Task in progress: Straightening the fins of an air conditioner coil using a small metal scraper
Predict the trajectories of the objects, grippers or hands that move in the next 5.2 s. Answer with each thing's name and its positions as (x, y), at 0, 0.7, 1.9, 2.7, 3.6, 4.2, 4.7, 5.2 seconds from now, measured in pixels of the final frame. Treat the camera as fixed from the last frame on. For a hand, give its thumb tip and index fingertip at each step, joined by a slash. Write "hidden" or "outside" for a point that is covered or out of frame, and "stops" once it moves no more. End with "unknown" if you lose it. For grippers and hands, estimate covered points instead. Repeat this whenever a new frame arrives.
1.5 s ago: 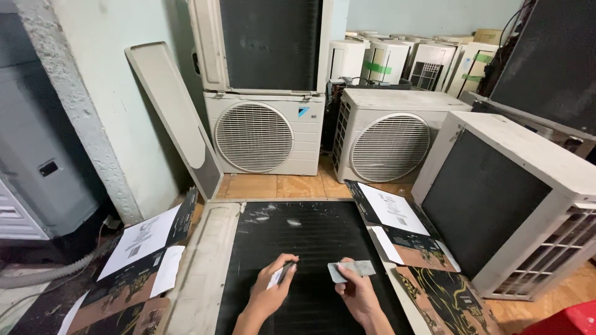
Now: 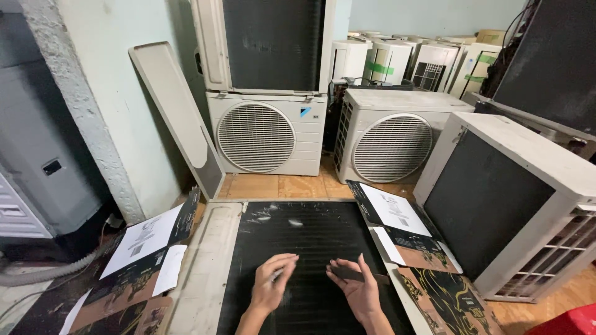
metal scraper with white label: (277, 274) (264, 263) (259, 262) (279, 262) (277, 254) (283, 253) stops
plain gray metal scraper: (346, 273) (357, 267) (363, 272) (341, 273) (332, 251) (326, 248) stops
left hand: (293, 263)/(300, 260) (280, 249)/(276, 238) (256, 252)/(285, 254) (290, 261)/(283, 236) (294, 251)/(290, 241) (294, 255)/(298, 250) (293, 249)/(294, 243) (293, 252)/(288, 255)
right hand: (360, 253)/(337, 262) (376, 257)/(344, 256) (365, 258)/(339, 261) (327, 267)/(336, 251) (312, 247)/(314, 262) (312, 244)/(311, 260) stops

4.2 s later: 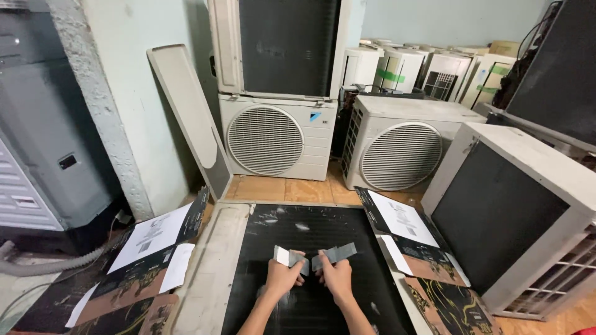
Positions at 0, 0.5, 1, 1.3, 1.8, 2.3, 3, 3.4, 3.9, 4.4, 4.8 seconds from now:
left hand: (302, 261)/(305, 257) (300, 256)/(301, 249) (300, 259)/(295, 261) (300, 259)/(298, 263) (299, 258)/(299, 272) (303, 259)/(302, 264) (295, 255)/(294, 248) (301, 255)/(302, 248) (316, 270)/(305, 256) (313, 262)/(305, 253) (300, 257)/(296, 252)
right hand: (320, 251)/(318, 268) (319, 252)/(317, 270) (318, 252)/(316, 270) (318, 252)/(317, 275) (317, 253)/(314, 269) (320, 250)/(313, 253) (326, 255)/(333, 242) (325, 251)/(322, 251) (312, 258)/(312, 255) (314, 256)/(316, 247) (324, 252)/(321, 254)

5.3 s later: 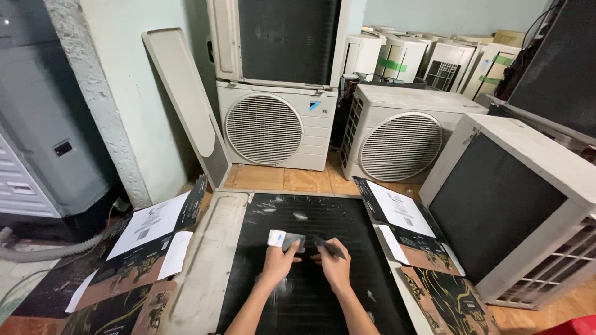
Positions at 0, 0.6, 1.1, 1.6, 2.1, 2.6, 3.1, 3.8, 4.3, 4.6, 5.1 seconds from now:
metal scraper with white label: (286, 241) (290, 240) (283, 235) (281, 238) (286, 237) (293, 240) (297, 242) (303, 242) stops
plain gray metal scraper: (331, 248) (333, 230) (333, 234) (331, 240) (332, 240) (333, 240) (329, 243) stops
left hand: (298, 242)/(295, 243) (295, 239)/(300, 230) (294, 244)/(293, 232) (300, 248)/(288, 235) (302, 250)/(292, 234) (304, 257)/(299, 231) (306, 261)/(301, 231) (306, 263)/(302, 230) (307, 265)/(303, 235) (306, 266)/(306, 241) (308, 265)/(306, 244)
right hand: (320, 244)/(322, 253) (321, 238)/(322, 253) (320, 241)/(320, 253) (322, 248)/(325, 234) (327, 246)/(325, 238) (328, 241)/(327, 235) (323, 244)/(322, 240) (318, 247)/(319, 258) stops

